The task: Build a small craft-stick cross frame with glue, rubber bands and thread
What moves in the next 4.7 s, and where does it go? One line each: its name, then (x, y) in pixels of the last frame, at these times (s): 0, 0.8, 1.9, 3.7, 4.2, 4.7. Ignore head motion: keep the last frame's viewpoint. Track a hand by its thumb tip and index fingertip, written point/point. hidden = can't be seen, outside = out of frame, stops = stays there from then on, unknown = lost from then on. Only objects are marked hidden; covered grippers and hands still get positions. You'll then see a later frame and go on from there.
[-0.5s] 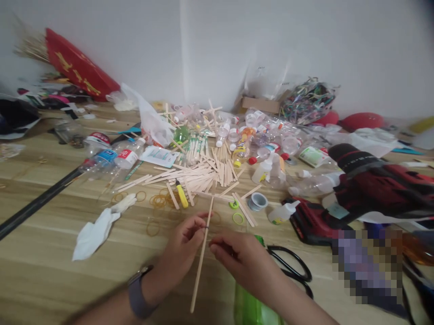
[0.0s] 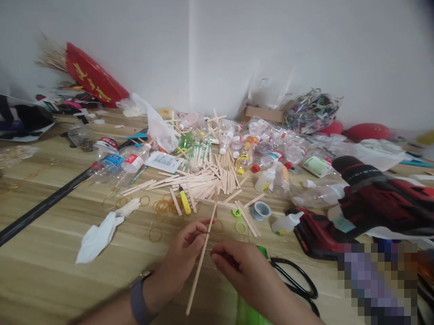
wooden stick with craft-stick cross: (205, 246) (201, 242) (203, 243) (203, 242) (209, 251) (211, 253)
left hand: (210, 235)/(208, 239) (210, 233)/(204, 238) (213, 235)/(208, 240) (210, 236)/(212, 243) (218, 241)/(219, 250) (215, 244)/(214, 249)
right hand: (215, 256)/(218, 271) (208, 249)/(204, 258) (208, 251)/(198, 256) (200, 245)/(206, 256) (210, 254)/(209, 261) (206, 254)/(210, 262)

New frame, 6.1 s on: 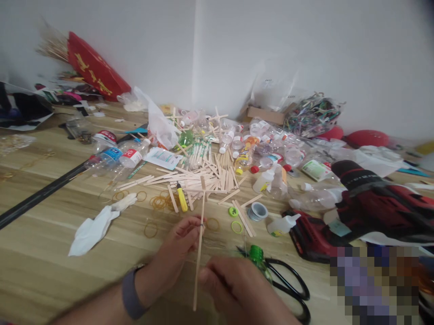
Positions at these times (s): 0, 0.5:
right hand: (200, 270)/(204, 292) (200, 262)/(213, 287)

